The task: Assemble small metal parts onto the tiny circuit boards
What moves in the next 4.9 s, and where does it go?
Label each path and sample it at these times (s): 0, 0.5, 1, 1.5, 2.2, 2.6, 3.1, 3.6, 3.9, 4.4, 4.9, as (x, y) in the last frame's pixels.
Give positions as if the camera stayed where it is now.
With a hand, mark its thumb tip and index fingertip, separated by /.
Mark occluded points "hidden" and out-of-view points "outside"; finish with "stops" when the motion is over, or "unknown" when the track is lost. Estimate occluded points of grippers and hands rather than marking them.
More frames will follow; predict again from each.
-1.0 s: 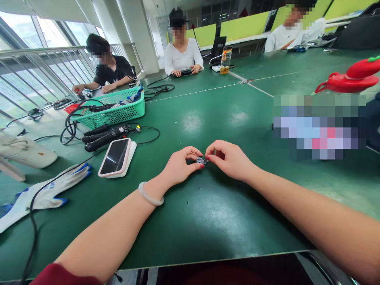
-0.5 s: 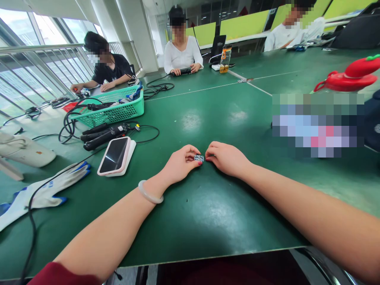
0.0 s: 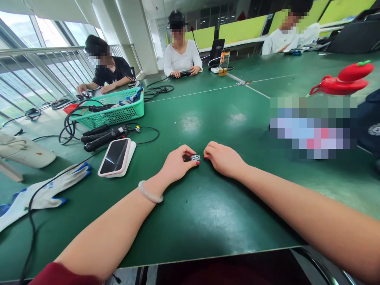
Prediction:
left hand: (200, 162)/(195, 156) (205, 167)/(198, 159) (202, 164)/(195, 157) (205, 168)/(195, 161) (206, 169)/(196, 161) (201, 161)/(192, 155) (200, 159)/(191, 154) (202, 161)/(191, 156) (203, 163)/(193, 156) (201, 156)/(202, 150) (194, 157)/(196, 148)
right hand: (207, 154)/(206, 158) (201, 158)/(200, 161) (214, 157)/(213, 156) (205, 158)/(205, 161) (204, 159)/(202, 162) (202, 163)/(201, 163) (202, 157)/(202, 159) (205, 155)/(205, 159) (203, 155)/(205, 156) (198, 159)/(203, 156) (198, 159)/(205, 155)

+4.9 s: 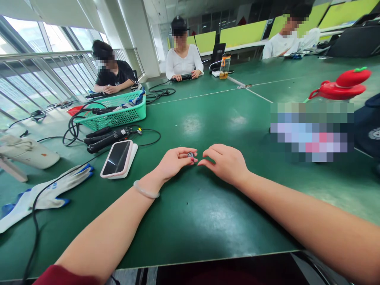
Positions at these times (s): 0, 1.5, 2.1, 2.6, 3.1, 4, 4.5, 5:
tiny circuit board: hidden hidden hidden hidden (194, 150) (201, 156) (204, 158) (206, 159)
left hand: (194, 160)/(196, 151) (152, 152)/(155, 148) (158, 145)/(161, 144) (203, 152)/(205, 148) (197, 149)/(197, 145) (201, 158)/(203, 151) (204, 161)/(207, 151) (205, 163)/(210, 154)
right hand: (199, 162)/(205, 158) (212, 149)/(213, 154) (208, 151)/(210, 160) (208, 153)/(210, 160) (206, 166)/(200, 156) (207, 161)/(207, 161) (208, 159)/(209, 158) (210, 159)/(210, 152)

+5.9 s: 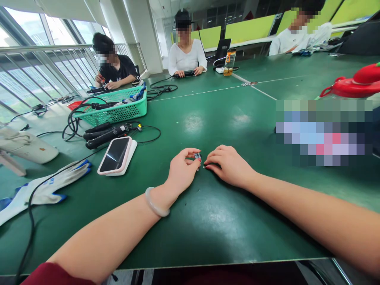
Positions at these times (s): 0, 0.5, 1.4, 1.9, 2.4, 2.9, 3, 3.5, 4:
tiny circuit board: (198, 157) (194, 151) (196, 155) (201, 157) (201, 157) (201, 154) (199, 153) (201, 158) (204, 165)
left hand: (200, 161)/(200, 152) (196, 154)/(197, 144) (199, 157)/(199, 150) (204, 161)/(200, 155) (207, 161)/(199, 157) (206, 158)/(199, 154) (205, 157)/(197, 153) (205, 163)/(200, 156) (210, 170)/(204, 163)
right hand: (206, 166)/(204, 166) (204, 166)/(204, 170) (205, 166)/(202, 166) (208, 157)/(208, 160) (212, 156)/(211, 160) (212, 159)/(208, 157) (211, 169)/(210, 167) (211, 171)/(212, 175) (211, 162)/(209, 166)

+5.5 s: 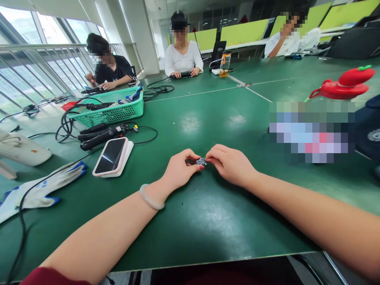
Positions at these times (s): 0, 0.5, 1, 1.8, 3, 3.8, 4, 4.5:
right hand: (209, 158)/(207, 162) (205, 165)/(204, 167) (208, 162)/(207, 165) (211, 158)/(209, 162) (207, 162)/(205, 166) (211, 164)/(209, 168) (212, 163)/(211, 167) (211, 159)/(207, 163)

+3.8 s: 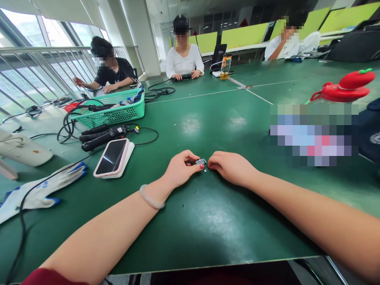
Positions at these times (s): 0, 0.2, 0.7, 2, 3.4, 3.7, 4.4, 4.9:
tiny circuit board: (201, 162) (201, 164) (202, 165) (184, 157) hidden hidden hidden hidden
left hand: (203, 168)/(198, 162) (204, 169)/(199, 164) (207, 171)/(200, 166) (187, 161)/(192, 155) (172, 148)/(178, 144) (197, 159)/(204, 153) (197, 154)/(200, 149) (194, 158)/(199, 154)
right hand: (212, 166)/(210, 170) (213, 165)/(212, 170) (212, 161)/(208, 165) (204, 161)/(208, 163) (205, 165)/(206, 168) (203, 171)/(200, 165) (197, 172)/(193, 168) (203, 165)/(201, 165)

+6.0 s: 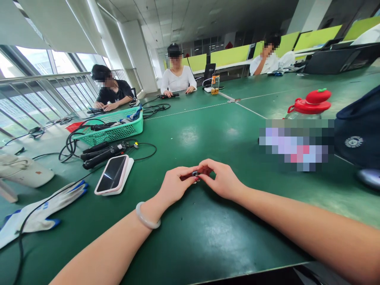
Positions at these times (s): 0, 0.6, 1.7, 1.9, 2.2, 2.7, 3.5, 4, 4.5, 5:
left hand: (198, 178)/(201, 169) (198, 180)/(199, 169) (198, 181)/(195, 173) (201, 184)/(197, 174) (199, 181)/(198, 173) (192, 174)/(190, 169) (198, 182)/(196, 176) (192, 174)/(189, 168) (198, 179)/(192, 173) (198, 178)/(192, 173)
right hand: (202, 175)/(199, 172) (201, 176)/(198, 168) (200, 174)/(198, 178) (198, 177)/(197, 178) (199, 176)/(197, 178) (197, 183)/(196, 182) (200, 176)/(197, 178) (194, 187)/(189, 184) (200, 174)/(198, 174) (202, 174)/(198, 175)

